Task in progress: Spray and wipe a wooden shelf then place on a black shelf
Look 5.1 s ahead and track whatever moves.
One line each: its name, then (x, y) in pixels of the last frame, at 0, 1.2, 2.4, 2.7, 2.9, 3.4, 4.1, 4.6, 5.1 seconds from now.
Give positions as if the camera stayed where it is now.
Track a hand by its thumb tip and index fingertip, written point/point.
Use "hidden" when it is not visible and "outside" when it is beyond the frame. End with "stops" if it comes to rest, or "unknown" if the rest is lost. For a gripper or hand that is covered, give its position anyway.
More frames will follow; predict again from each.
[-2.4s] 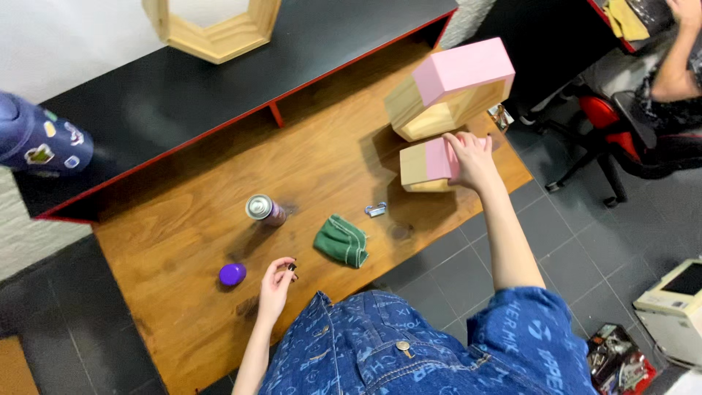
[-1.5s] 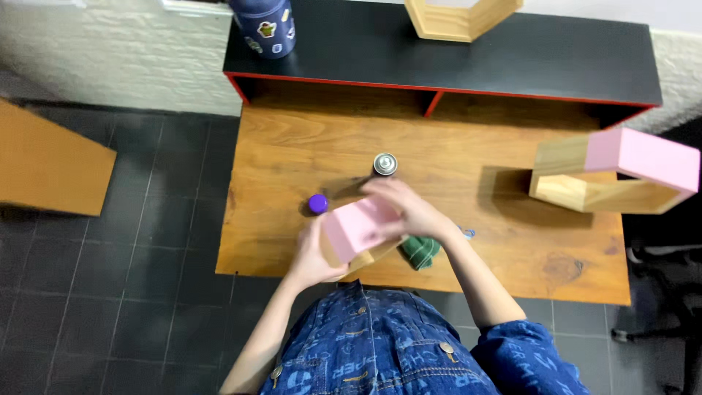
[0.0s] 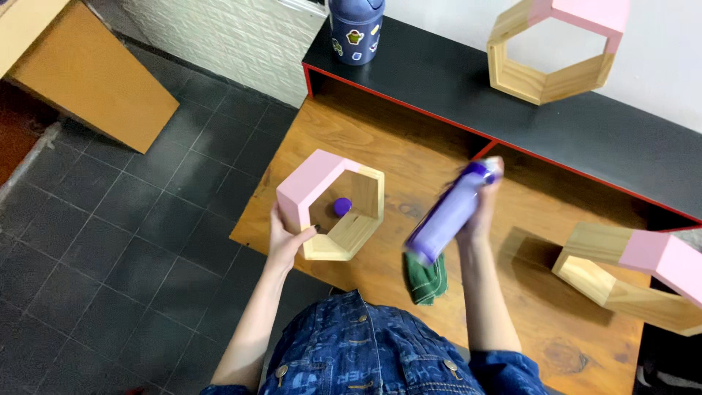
small pink and wood hexagonal shelf: (331, 205) (337, 208) (344, 221) (346, 221) (347, 217) (334, 236) (321, 235) (321, 232) (295, 211)
purple spray can: (450, 213) (441, 213) (415, 215) (430, 210) (383, 233) (439, 229) (410, 221) (407, 199) (421, 250)
left hand: (320, 230)/(283, 199) (327, 237)/(284, 200) (333, 254)/(307, 207) (329, 257)/(302, 206) (346, 253)/(321, 200) (304, 267)/(285, 212) (289, 259)/(287, 211) (286, 243)/(286, 205) (274, 232)/(278, 204)
right hand: (483, 176)/(482, 165) (453, 192)/(492, 176) (382, 226)/(349, 192) (398, 219)/(368, 183) (358, 253)/(318, 221) (406, 232)/(382, 195) (382, 231)/(355, 194) (374, 200)/(355, 156) (392, 258)/(369, 221)

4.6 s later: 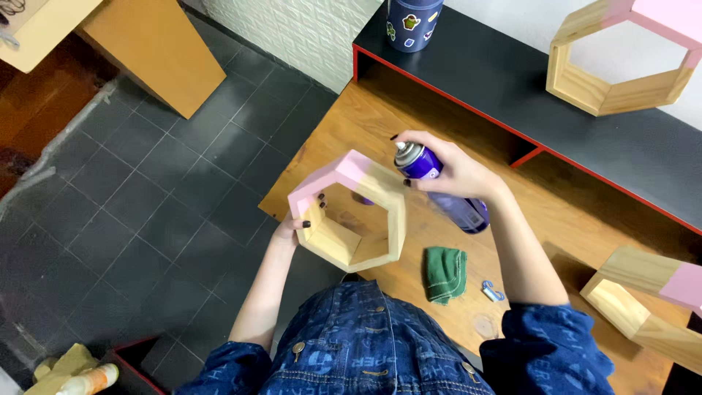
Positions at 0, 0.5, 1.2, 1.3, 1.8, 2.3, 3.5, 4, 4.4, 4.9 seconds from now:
small pink and wood hexagonal shelf: (348, 212) (326, 188) (328, 168) (330, 156) (348, 150) (353, 153) (371, 191) (369, 191) (365, 175) (366, 177)
purple spray can: (442, 188) (448, 242) (427, 245) (424, 249) (413, 228) (394, 231) (434, 179) (448, 167) (464, 228) (455, 236)
left hand: (313, 216)/(318, 181) (303, 204)/(311, 178) (293, 196)/(304, 181) (298, 192)/(310, 181) (317, 183)/(323, 177) (330, 169)/(322, 170) (346, 221)/(355, 225) (340, 224)/(352, 229) (340, 206)/(351, 208) (348, 213)/(338, 158)
right hand: (408, 184)/(396, 137) (416, 245)/(399, 205) (398, 251)/(388, 211) (396, 250)/(387, 214) (388, 225)/(394, 192) (378, 240)/(380, 213) (392, 180)/(376, 131) (408, 165)/(390, 123) (425, 234)/(401, 192) (423, 238)/(402, 195)

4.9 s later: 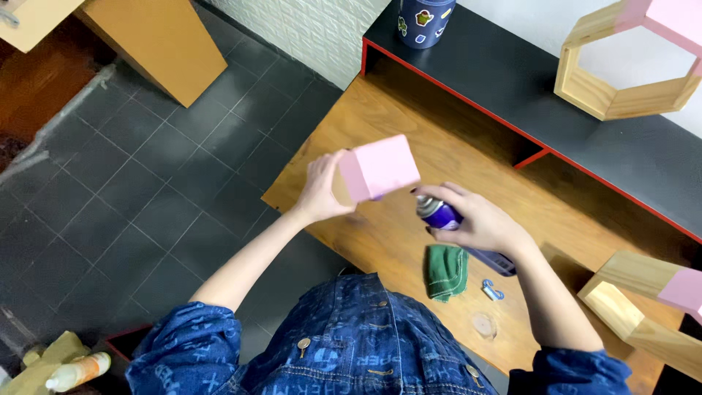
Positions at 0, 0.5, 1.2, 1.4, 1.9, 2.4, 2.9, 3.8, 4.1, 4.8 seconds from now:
small pink and wood hexagonal shelf: (375, 171) (385, 195) (367, 177) (360, 169) (366, 183) (341, 198) (344, 199) (375, 212) (375, 216) (374, 224)
purple spray can: (464, 234) (448, 201) (456, 213) (445, 247) (429, 242) (532, 243) (528, 251) (521, 253) stops
green cloth: (446, 272) (446, 272) (446, 272) (446, 272) (446, 272) (446, 272) (446, 272) (453, 249) (482, 223) (392, 176)
left hand: (355, 207)/(347, 151) (360, 194)/(345, 173) (335, 186)/(326, 179) (330, 181)/(320, 176) (339, 194)/(335, 188) (314, 216)/(314, 210) (318, 216)/(317, 210) (344, 227)/(332, 209) (348, 231)/(329, 214) (351, 238)/(333, 215)
right hand: (434, 234)/(415, 191) (419, 182)/(423, 138) (424, 196)/(427, 153) (413, 232)/(408, 189) (406, 231)/(415, 192) (521, 234)/(561, 235) (517, 243)/(553, 246) (431, 266)/(435, 249) (467, 238)/(473, 216) (392, 195)/(380, 176)

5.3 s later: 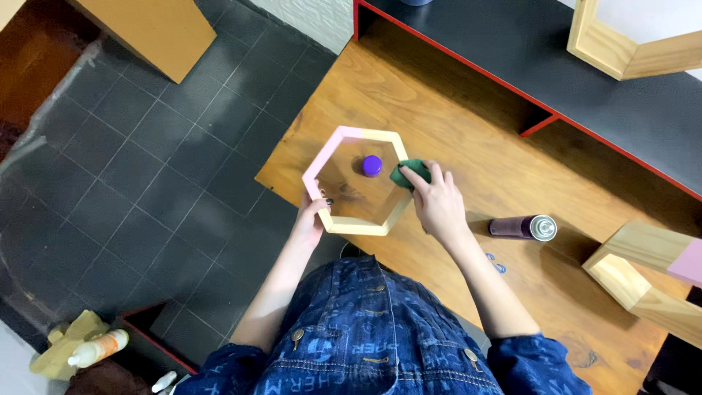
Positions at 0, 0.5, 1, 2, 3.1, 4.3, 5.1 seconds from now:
small pink and wood hexagonal shelf: (358, 181) (355, 162) (359, 162) (383, 177) (365, 184) (362, 162) (375, 162)
green cloth: (411, 174) (380, 209) (401, 193) (431, 225) (412, 153) (395, 190) (397, 184)
left hand: (330, 202)/(316, 184) (328, 185)/(312, 173) (354, 201)/(315, 164) (338, 193)/(347, 190) (341, 204)/(319, 180) (333, 186)/(310, 158) (354, 194)/(319, 145)
right hand: (417, 192)/(404, 172) (387, 227)/(373, 208) (408, 180)/(412, 164) (425, 199)/(422, 192) (404, 165)/(401, 141) (395, 189)/(403, 161) (385, 193)/(373, 182)

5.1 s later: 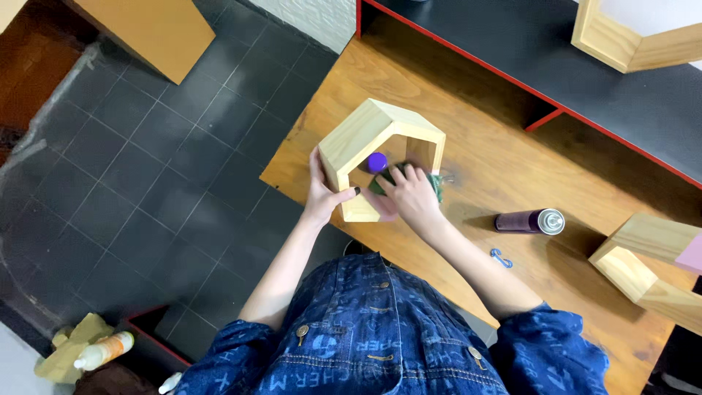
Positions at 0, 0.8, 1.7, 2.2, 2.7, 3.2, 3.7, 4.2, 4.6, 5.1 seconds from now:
small pink and wood hexagonal shelf: (382, 160) (388, 176) (389, 195) (403, 193) (399, 196) (400, 197) (398, 198) (401, 194) (396, 196) (401, 193)
green cloth: (404, 182) (388, 162) (456, 192) (460, 189) (438, 199) (428, 199) (403, 193) (453, 196) (445, 213) (415, 196)
left hand: (361, 192)/(325, 144) (375, 213)/(356, 160) (360, 227)/(340, 165) (372, 224)/(356, 171) (372, 226)/(358, 181) (378, 232)/(359, 174) (396, 224)/(391, 175) (407, 226)/(406, 175) (416, 216)/(422, 173) (402, 219)/(406, 177)
right hand: (392, 191)/(380, 181) (385, 180)/(374, 159) (465, 180)/(462, 158) (448, 204)/(465, 167) (430, 213)/(438, 188) (424, 213)/(424, 192) (397, 217)/(391, 192) (446, 207)/(451, 181) (441, 214)/(448, 195) (405, 216)/(403, 190)

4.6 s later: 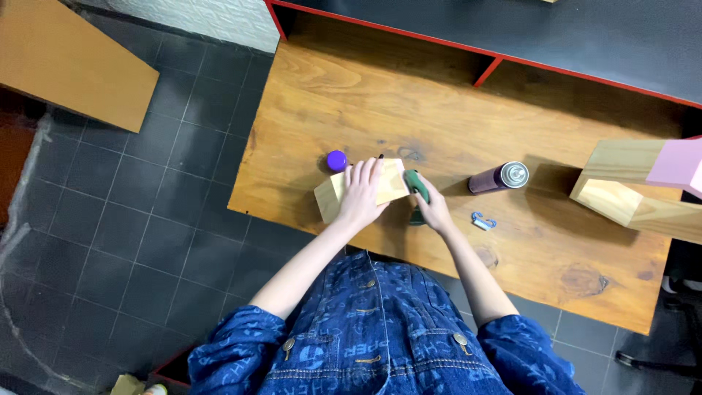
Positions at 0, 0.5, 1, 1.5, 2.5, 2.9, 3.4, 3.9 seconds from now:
small pink and wood hexagonal shelf: (362, 189) (364, 185) (359, 193) (344, 195) (346, 194) (352, 196) (359, 190) (356, 191)
green cloth: (417, 191) (377, 185) (406, 182) (380, 184) (380, 186) (420, 187) (408, 175) (355, 182)
left hand: (387, 203)/(380, 160) (373, 210)/(362, 169) (344, 219)/(320, 189) (368, 215)/(351, 171) (364, 214)/(350, 171) (365, 214)/(359, 170) (350, 223)/(325, 182) (341, 224)/(317, 183)
right hand: (414, 192)/(415, 172) (373, 207)/(363, 183) (407, 189)/(400, 165) (380, 194)/(373, 172) (380, 201)/(374, 182) (420, 198)/(417, 183) (407, 196)/(401, 180) (361, 203)/(349, 193)

